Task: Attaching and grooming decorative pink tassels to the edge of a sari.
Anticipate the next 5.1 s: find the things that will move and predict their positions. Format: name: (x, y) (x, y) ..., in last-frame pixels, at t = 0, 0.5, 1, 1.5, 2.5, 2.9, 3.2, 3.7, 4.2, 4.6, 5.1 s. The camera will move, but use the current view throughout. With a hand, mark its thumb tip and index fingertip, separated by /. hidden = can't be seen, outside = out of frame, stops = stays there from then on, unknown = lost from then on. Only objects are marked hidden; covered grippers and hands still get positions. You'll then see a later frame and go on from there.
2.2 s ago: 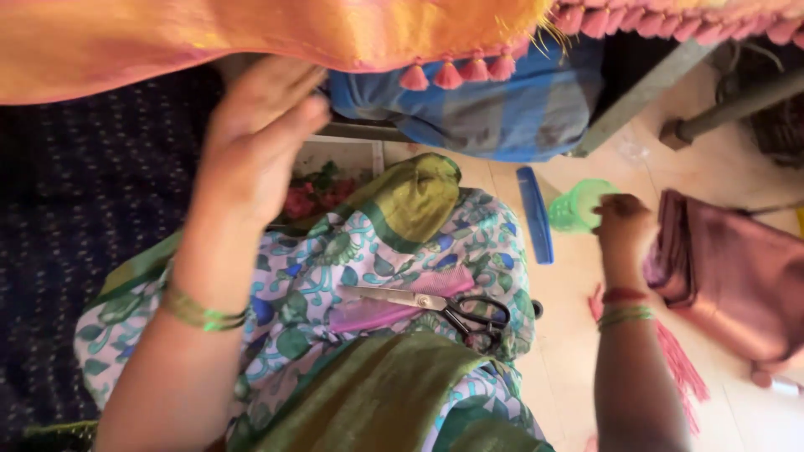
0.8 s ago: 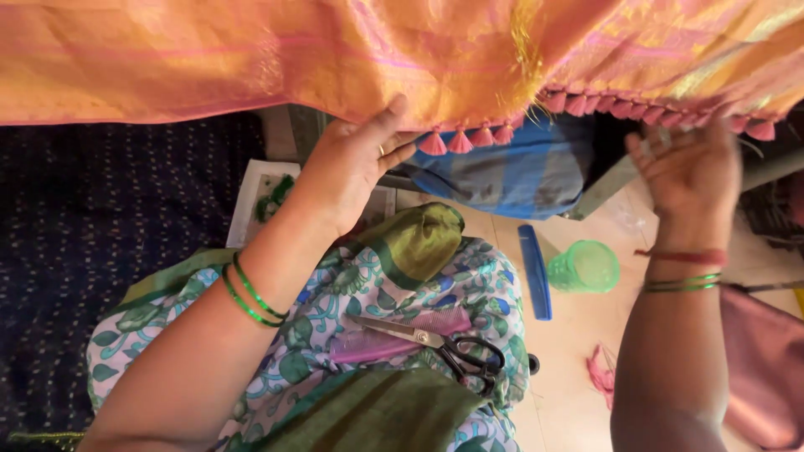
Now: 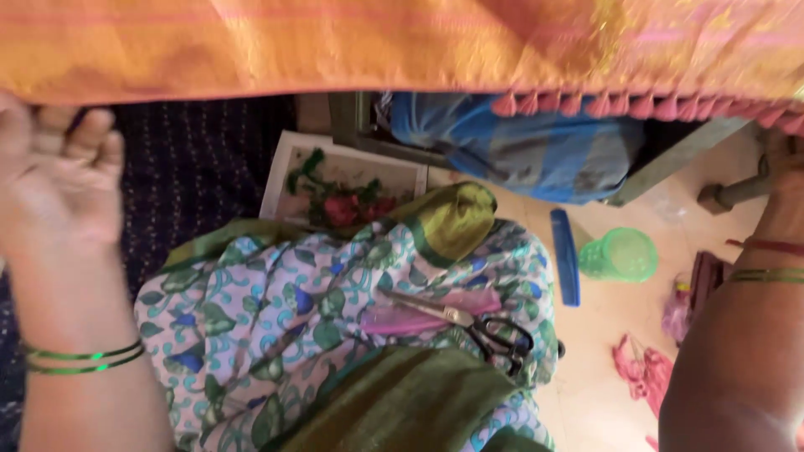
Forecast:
orange and pink silk sari: (415, 45) (372, 61) stops
needle with pink thread bundle: (626, 359) (626, 359) (626, 359) (657, 323) (596, 308) (629, 268) (497, 247) (462, 238) (460, 227) (436, 223) (442, 202)
left hand: (20, 119)/(50, 113) (145, 178)/(159, 174) (234, 195)/(249, 192) (268, 195)/(280, 196) (321, 203)/(328, 202) (333, 200)/(342, 201) (476, 232)/(484, 221) (436, 262)/(436, 272) (461, 199)/(473, 179) (499, 185)/(498, 181) (481, 173)/(482, 171)

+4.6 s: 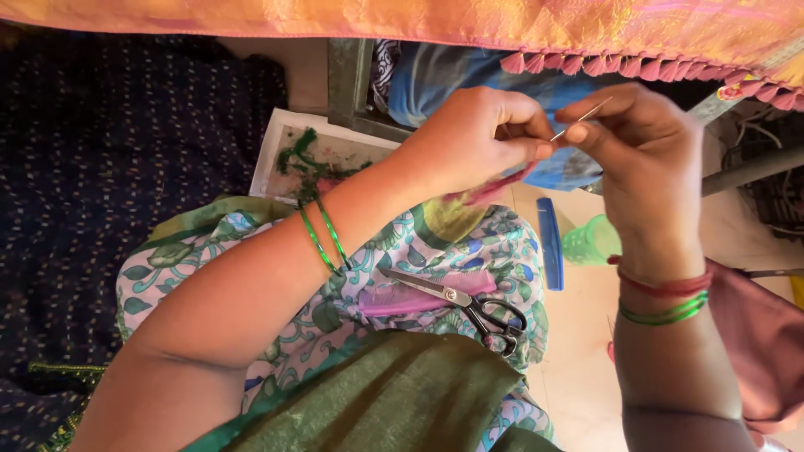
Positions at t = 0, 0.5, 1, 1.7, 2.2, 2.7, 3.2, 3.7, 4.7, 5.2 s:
pink comb: (427, 294) (427, 294) (427, 294) (427, 294) (427, 294) (427, 294) (427, 294) (427, 294) (407, 300) (418, 322)
needle with pink thread bundle: (500, 183) (506, 163) (504, 187) (561, 152) (547, 157) (492, 180) (506, 182) (543, 152) (406, 194) (419, 175)
black-handled scissors: (457, 298) (457, 298) (457, 298) (457, 298) (457, 298) (457, 298) (457, 298) (457, 298) (457, 298) (457, 325)
left hand: (547, 154)/(544, 150) (529, 142)/(527, 141) (505, 165)/(509, 163) (488, 200)/(480, 217) (464, 188)/(469, 168) (526, 154)/(525, 142) (529, 166)/(528, 155) (486, 201)/(491, 211) (409, 161)/(417, 162) (419, 136)/(424, 137)
right hand: (572, 129)/(585, 113) (562, 112)/(576, 105) (537, 139)/(545, 130) (686, 82)/(697, 88) (647, 92)/(661, 97) (551, 119)/(569, 110) (543, 121)/(560, 113) (649, 67)/(666, 70) (466, 274)/(462, 266) (499, 330)/(496, 316)

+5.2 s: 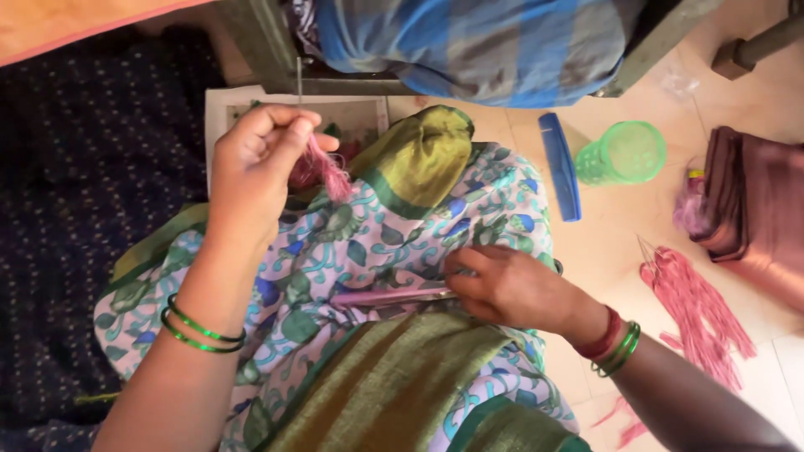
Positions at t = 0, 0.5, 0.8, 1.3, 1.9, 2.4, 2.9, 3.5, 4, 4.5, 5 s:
pink comb: (408, 295) (742, 224) (739, 212) (556, 198) (521, 195) (559, 174) (536, 194) (586, 171) (522, 201) (589, 186) outside
needle with pink thread bundle: (324, 166) (466, 162) (603, 137) (506, 208) (498, 205) (507, 201) (495, 204) (496, 197) (486, 208) (498, 201) (423, 174)
black-handled scissors: (440, 294) (456, 284) stops
left hand: (306, 124)/(315, 122) (481, 129)/(482, 126) (614, 118)/(603, 118) (472, 220)/(470, 227) (471, 223)/(466, 227) (464, 224)/(459, 227) (463, 227)/(459, 230) (460, 230)/(455, 231) (456, 225)/(452, 227) (453, 220)/(448, 223) (410, 140)/(410, 138)
right hand: (465, 302)/(457, 288) (803, 242)/(789, 232) (743, 211)/(736, 200) (574, 229)/(579, 217) (559, 219)/(567, 211) (567, 216)/(575, 201) (558, 227)/(561, 212) (575, 221)/(579, 213) (559, 228)/(562, 221) (606, 215)/(612, 207) (763, 190)/(769, 180)

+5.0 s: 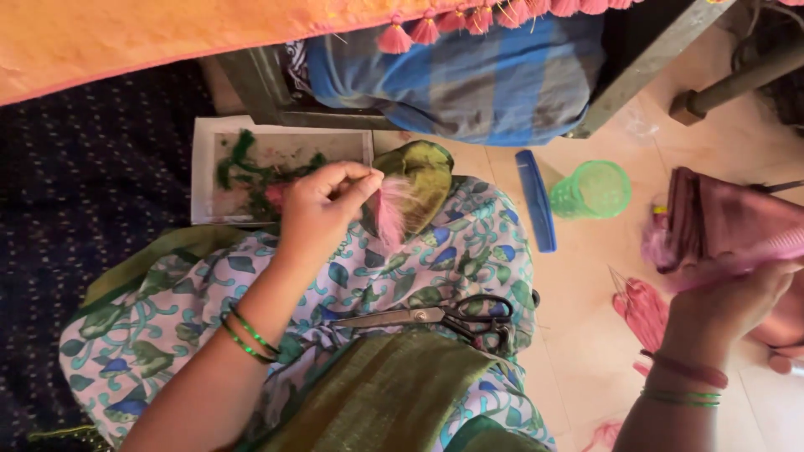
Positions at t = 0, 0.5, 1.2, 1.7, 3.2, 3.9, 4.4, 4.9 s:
orange and pink silk sari: (201, 28) (201, 28) (201, 28) (201, 28) (201, 28) (156, 6) (54, 25) (8, 36)
pink comb: (741, 261) (475, 220) (543, 213) (481, 236) (373, 329) stops
needle with pink thread bundle: (388, 211) (442, 220) (483, 246) (449, 249) (378, 198) (445, 197) (367, 180) (342, 200)
left hand: (375, 178)/(376, 176) (438, 203)/(441, 191) (441, 250)/(441, 249) (405, 257)/(408, 260) (374, 238)/(367, 245) (339, 132)/(355, 116) (336, 151)/(345, 139) (339, 158)/(343, 151)
right hand: (705, 231)/(710, 222) (451, 211)/(445, 215) (546, 244)/(553, 242) (515, 273)/(512, 259) (415, 144)/(408, 145) (442, 167)/(441, 159) (393, 152)/(386, 146) (379, 147)/(374, 136)

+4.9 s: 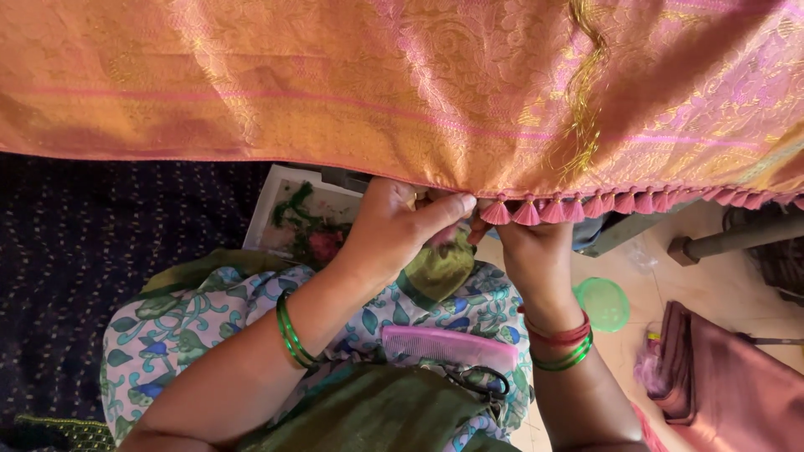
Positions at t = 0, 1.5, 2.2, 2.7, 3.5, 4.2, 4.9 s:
orange and pink silk sari: (415, 93) (421, 81) (420, 88) (429, 85) (429, 89) (427, 116) (419, 107)
pink comb: (450, 345) (450, 345) (450, 345) (450, 345) (450, 345) (450, 345) (462, 302)
needle with pink thread bundle: (445, 235) (466, 215) (461, 227) (554, 143) (467, 213) (463, 224) (450, 198)
left hand: (465, 201)/(468, 197) (471, 182)/(487, 214) (471, 170)/(497, 177) (478, 182)/(490, 194) (470, 202)/(476, 213) (472, 181)/(476, 174) (469, 148)/(478, 149)
right hand: (487, 201)/(486, 192) (517, 187)/(528, 187) (539, 148)/(553, 146) (705, 81)/(732, 81) (519, 185)/(483, 187) (479, 215)/(478, 208) (473, 320)/(466, 305)

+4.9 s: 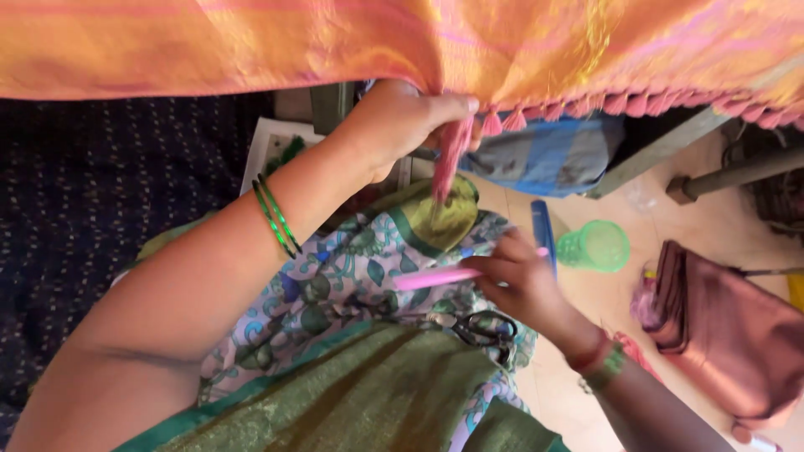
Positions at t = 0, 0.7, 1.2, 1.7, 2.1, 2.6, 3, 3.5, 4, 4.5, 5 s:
orange and pink silk sari: (415, 45) (413, 29) (397, 5) (392, 8) (391, 14) (397, 13) (399, 12) (396, 10) (402, 12) (405, 13) (395, 11)
pink comb: (465, 271) (540, 149) (512, 173) (504, 169) (508, 195) (515, 152) (469, 245) (411, 303) stops
needle with pink thread bundle: (450, 157) (431, 183) (440, 145) (435, 138) (432, 160) (414, 180) (442, 150) (448, 156) (456, 159) (461, 163) (452, 187)
left hand: (472, 98)/(481, 99) (463, 115)/(465, 128) (453, 111)/(456, 129) (450, 110)/(449, 135) (448, 116)/(447, 132) (445, 113)/(450, 134) (455, 126)/(461, 150) (442, 165)/(454, 162) (461, 128)/(469, 142) (461, 169)/(451, 158) (455, 144)/(464, 158)
right hand: (474, 286)/(468, 271) (545, 170)/(514, 145) (523, 177)/(498, 171) (513, 184)/(492, 166) (514, 196)/(490, 189) (509, 176)/(491, 159) (480, 262)/(460, 250) (470, 147)/(458, 144) (461, 164)/(462, 151) (475, 128)/(469, 125) (462, 176)/(449, 184)

